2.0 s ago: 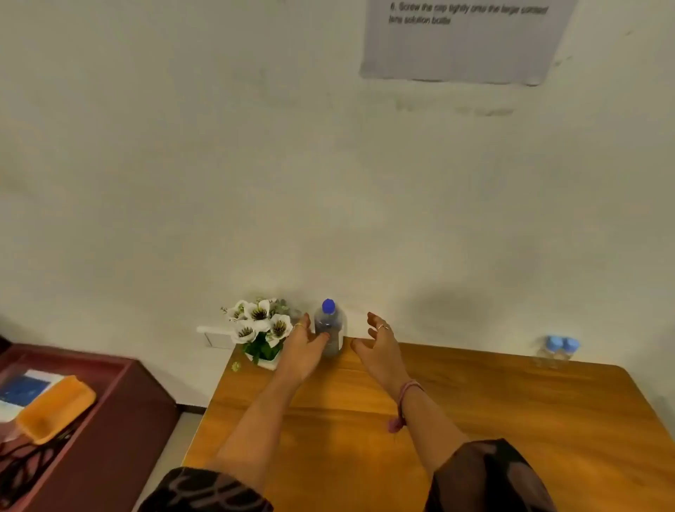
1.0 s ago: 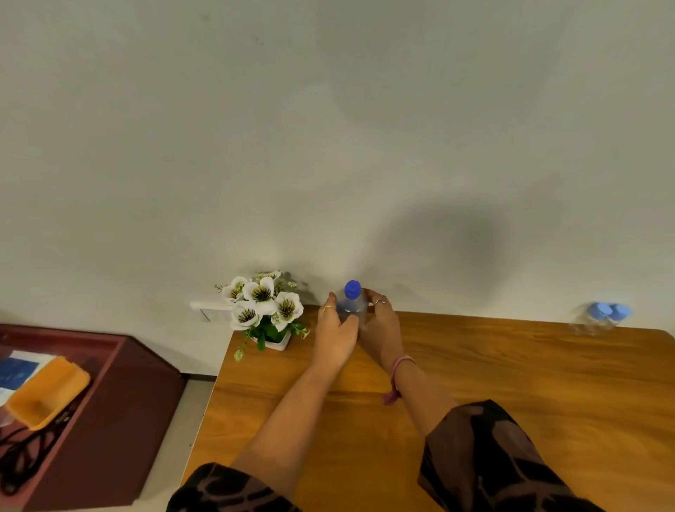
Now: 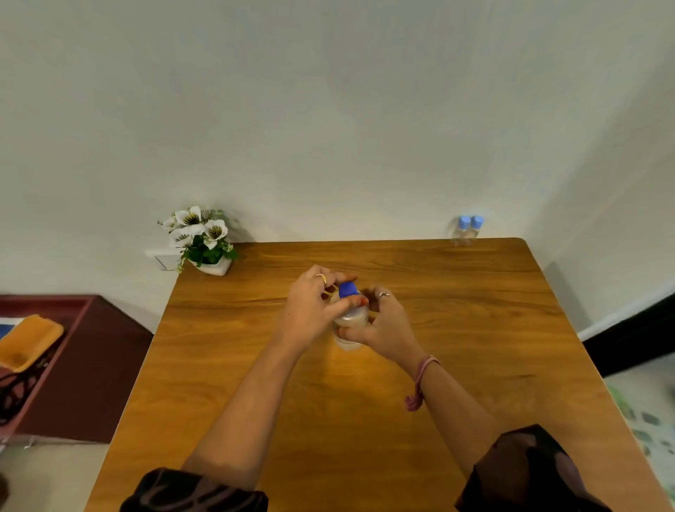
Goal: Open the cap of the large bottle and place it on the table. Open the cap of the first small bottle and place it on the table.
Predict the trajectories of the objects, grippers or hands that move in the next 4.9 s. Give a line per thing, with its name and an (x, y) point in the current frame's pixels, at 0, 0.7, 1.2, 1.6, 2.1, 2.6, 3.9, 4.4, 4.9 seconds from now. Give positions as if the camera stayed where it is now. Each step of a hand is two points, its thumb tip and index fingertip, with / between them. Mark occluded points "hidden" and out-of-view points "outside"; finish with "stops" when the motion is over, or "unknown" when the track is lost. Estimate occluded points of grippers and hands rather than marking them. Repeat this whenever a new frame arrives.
large clear bottle: (350, 320) (377, 341) stops
dark blue cap: (347, 289) (326, 354) (345, 361) (350, 358) stops
small clear bottle: (460, 234) (460, 234) (460, 234) (460, 234) (460, 234) (460, 234) (460, 234) (364, 266) (373, 259)
light blue cap: (464, 222) (464, 222) (464, 222) (464, 222) (464, 222) (464, 222) (464, 222) (384, 263) (393, 256)
left hand: (360, 295)/(355, 272) (336, 357)/(325, 345) (349, 369)/(336, 350) (354, 365)/(340, 344) (333, 335)/(330, 319) (355, 290)/(361, 288) (355, 296)/(360, 293) (348, 292)/(353, 293) (351, 286)/(358, 284)
right hand: (334, 331)/(355, 296) (368, 353)/(388, 313) (370, 358)/(390, 318) (379, 368)/(391, 315) (435, 295)/(434, 278) (460, 237)/(468, 229) (429, 258)/(431, 239) (373, 269)/(374, 255) (379, 265)/(385, 254)

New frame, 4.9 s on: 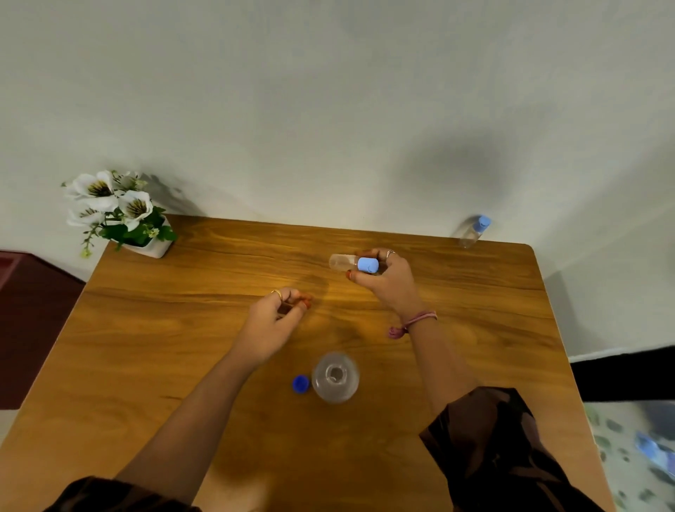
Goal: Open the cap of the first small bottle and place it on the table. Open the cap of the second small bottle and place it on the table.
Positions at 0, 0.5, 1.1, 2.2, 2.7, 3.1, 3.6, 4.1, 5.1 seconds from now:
small clear bottle: (344, 263) (335, 324) (223, 401) (199, 419) (271, 426) (295, 436) (298, 439) stops
light blue cap: (368, 265) (345, 288) (199, 356) (153, 389) (184, 418) (251, 441) (267, 440) stops
left hand: (307, 303)/(315, 303) (295, 312)/(301, 287) (210, 349)/(227, 294) (180, 398)/(179, 345) (200, 420)/(190, 397) (254, 448)/(253, 419) (266, 447)/(260, 414) (249, 456)/(257, 409) (402, 257)/(415, 254)
right hand: (348, 274)/(358, 260) (331, 321)/(333, 302) (217, 398)/(212, 372) (178, 434)/(203, 386) (253, 448)/(280, 406) (281, 453)/(302, 420) (284, 455)/(305, 420) (300, 463)/(309, 419) (492, 256)/(499, 237)

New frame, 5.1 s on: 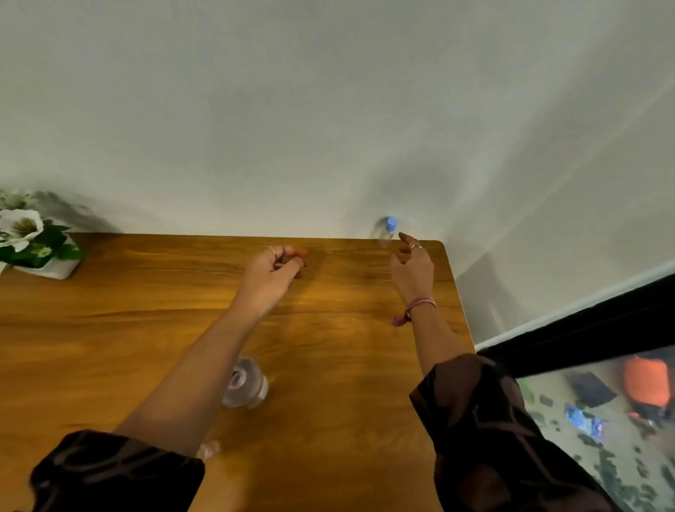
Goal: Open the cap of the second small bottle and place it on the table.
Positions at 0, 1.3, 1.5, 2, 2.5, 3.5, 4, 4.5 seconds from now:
small clear bottle: (385, 236) (287, 275) (240, 311) (80, 407) outside (241, 448) (277, 445) (281, 445)
light blue cap: (390, 224) (297, 253) (248, 274) (80, 353) outside (200, 449) (256, 462) (258, 453)
left hand: (298, 259)/(309, 254) (297, 297)/(289, 268) (242, 338)/(237, 292) (68, 360)/(94, 317) (8, 419)/(37, 361) (209, 456)/(204, 427) (262, 466)/(252, 447) (260, 456)/(248, 432)
right hand: (394, 252)/(401, 235) (290, 277)/(306, 240) (235, 324)/(241, 294) (86, 417)/(91, 376) outside/(25, 427) (233, 455)/(261, 411) (272, 451)/(282, 421) (275, 459)/(283, 428)

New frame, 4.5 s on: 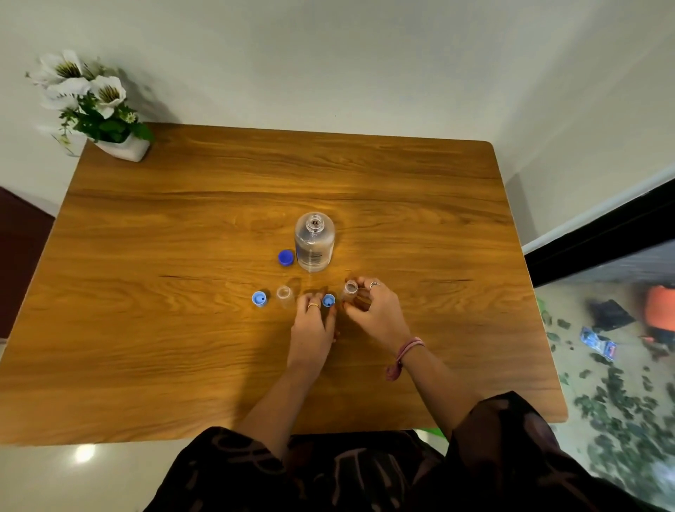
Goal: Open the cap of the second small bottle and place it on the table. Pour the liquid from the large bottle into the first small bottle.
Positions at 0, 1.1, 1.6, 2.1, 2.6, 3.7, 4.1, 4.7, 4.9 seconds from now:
large clear bottle: (314, 242) (314, 242) (316, 242) (323, 224) (342, 200) outside outside outside outside
small clear bottle: (285, 295) (285, 295) (285, 295) (288, 297) (274, 222) outside outside outside outside
left hand: (330, 303)/(317, 288) (298, 309)/(264, 292) (297, 309)/(265, 289) (296, 301)/(274, 283) (286, 240)/(268, 216) outside outside outside outside
right hand: (343, 305)/(348, 284) (318, 258)/(333, 212) (300, 262)/(326, 222) (310, 241)/(332, 200) (321, 212)/(355, 163) outside unknown

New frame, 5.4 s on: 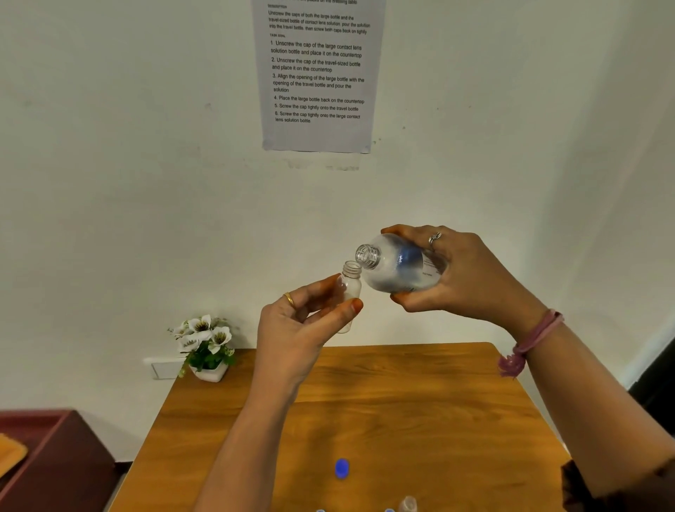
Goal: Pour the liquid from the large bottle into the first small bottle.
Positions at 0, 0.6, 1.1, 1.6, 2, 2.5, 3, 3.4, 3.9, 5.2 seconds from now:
right hand: (392, 297)/(387, 228) (397, 297)/(385, 224) (394, 294)/(381, 221) (395, 292)/(379, 220) (396, 289)/(380, 217) stops

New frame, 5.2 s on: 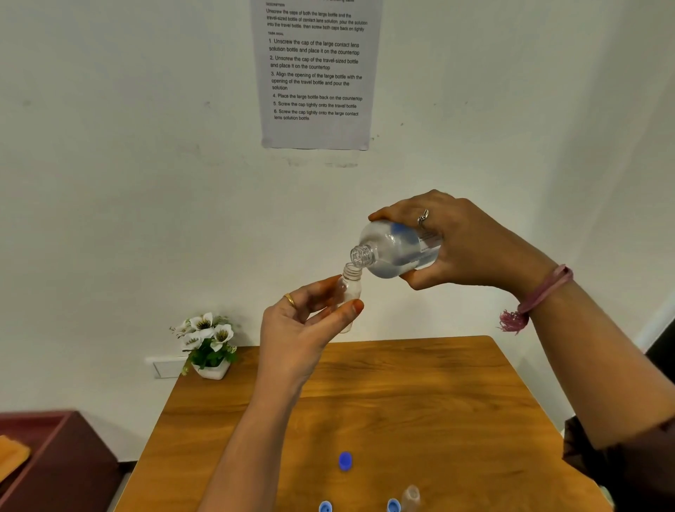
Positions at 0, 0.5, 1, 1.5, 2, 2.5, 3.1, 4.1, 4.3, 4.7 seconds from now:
large clear bottle: (398, 248) (396, 248) (393, 248) (392, 247) (390, 247) (390, 246) (386, 246) stops
small clear bottle: (349, 297) (348, 296) (345, 297) (344, 296) (343, 296) (343, 295) (339, 294) (334, 295) stops
right hand: (400, 278)/(378, 214) (399, 276)/(376, 213) (396, 277)/(372, 212) (396, 277)/(371, 212) (394, 276)/(371, 212) (395, 275)/(370, 210) (391, 274)/(365, 212) stops

